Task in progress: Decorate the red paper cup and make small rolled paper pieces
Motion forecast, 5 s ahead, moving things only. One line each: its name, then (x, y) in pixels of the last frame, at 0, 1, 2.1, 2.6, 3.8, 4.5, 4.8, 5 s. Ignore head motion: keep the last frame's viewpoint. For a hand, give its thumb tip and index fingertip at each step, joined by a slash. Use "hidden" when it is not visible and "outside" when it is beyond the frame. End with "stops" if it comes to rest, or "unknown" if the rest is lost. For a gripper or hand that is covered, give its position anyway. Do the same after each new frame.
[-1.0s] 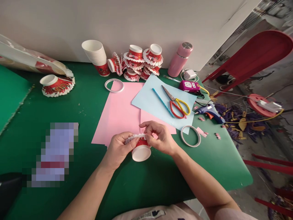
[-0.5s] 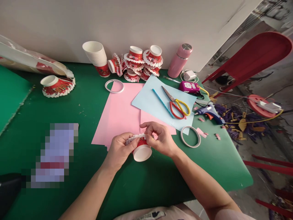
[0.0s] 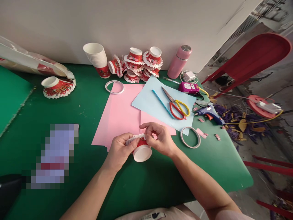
left hand: (140, 138)/(137, 146) (141, 137)/(136, 147) (141, 138)/(135, 147) (139, 136)/(137, 144) (145, 137)/(145, 144) (147, 139)/(143, 146) stops

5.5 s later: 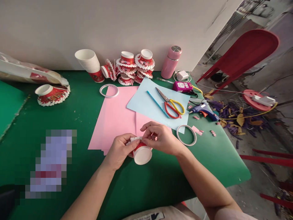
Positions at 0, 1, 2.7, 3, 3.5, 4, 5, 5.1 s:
red paper cup with woven rim: (141, 150) (140, 151) (133, 132) (134, 134) (133, 135) (134, 134) (138, 124) (136, 125)
right hand: (144, 140)/(144, 142) (141, 139)/(145, 141) (144, 126)/(144, 129) (144, 126)/(143, 131) (142, 130)/(144, 134) (144, 127)/(142, 131) (148, 130)/(143, 131) (145, 132)/(140, 134)

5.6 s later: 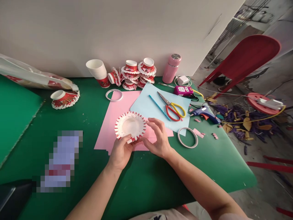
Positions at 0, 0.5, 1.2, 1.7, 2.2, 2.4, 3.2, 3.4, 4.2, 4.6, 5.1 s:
red paper cup with woven rim: (130, 127) (134, 127) (144, 139) (139, 133) (146, 147) (145, 147) (140, 153) (140, 153) (141, 153) (142, 153) (143, 149)
left hand: (132, 132)/(132, 122) (137, 134)/(136, 122) (137, 139)/(130, 124) (146, 145)/(149, 141) (140, 139)/(143, 141) (143, 137)/(144, 142) (140, 142)/(140, 147) (141, 143)/(141, 148) (142, 143)/(141, 149) (142, 142)/(143, 147) (140, 137)/(140, 142)
right hand: (143, 136)/(145, 123) (143, 132)/(143, 126) (152, 128)/(148, 123) (151, 125)/(148, 121) (149, 131)/(148, 135) (148, 133)/(147, 136) (145, 144)/(145, 143) (145, 144)/(146, 145) (144, 144)/(146, 144) (143, 144)/(146, 143) (145, 132)/(147, 138)

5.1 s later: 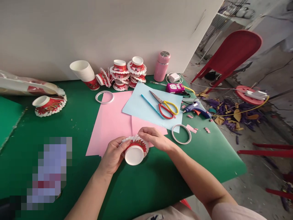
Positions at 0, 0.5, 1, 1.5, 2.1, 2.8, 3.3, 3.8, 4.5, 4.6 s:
left hand: (132, 139)/(132, 144) (134, 142)/(133, 149) (135, 143)/(131, 152) (135, 141)/(134, 147) (130, 138)/(129, 142) (132, 139)/(134, 143) stops
right hand: (137, 133)/(139, 139) (136, 134)/(140, 141) (136, 136)/(140, 141) (134, 137)/(137, 142) (139, 138)/(137, 136) (139, 141)/(137, 138) (139, 138)/(141, 141) stops

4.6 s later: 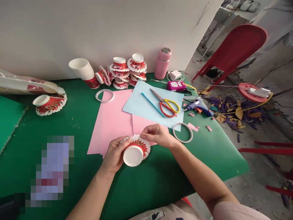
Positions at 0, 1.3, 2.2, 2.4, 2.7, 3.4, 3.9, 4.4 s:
left hand: (132, 137)/(133, 141) (129, 136)/(127, 141) (130, 136)/(127, 141) (130, 136)/(126, 141) (130, 136)/(128, 141) (130, 136)/(128, 140) (135, 139)/(134, 143) (135, 139)/(133, 145)

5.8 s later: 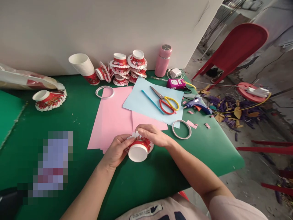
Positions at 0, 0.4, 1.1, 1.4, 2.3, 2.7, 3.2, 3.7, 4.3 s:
red paper cup with woven rim: (139, 147) (137, 141) (138, 144) (137, 144) (141, 150) (141, 153) (141, 152) (141, 152) (140, 147)
left hand: (135, 137)/(137, 141) (131, 133)/(133, 137) (133, 135)/(136, 136) (132, 134)/(133, 137) (138, 140)/(140, 141) (140, 143)/(142, 147) (140, 142)/(139, 148) (140, 141)/(141, 146) (136, 137)/(138, 138)
right hand: (137, 129)/(141, 137) (140, 126)/(142, 133) (139, 132)/(144, 137) (142, 125)/(144, 134) (136, 133)/(145, 140) (135, 139)/(144, 143) (137, 136)/(142, 138) (135, 137)/(139, 139) (138, 130)/(142, 134)

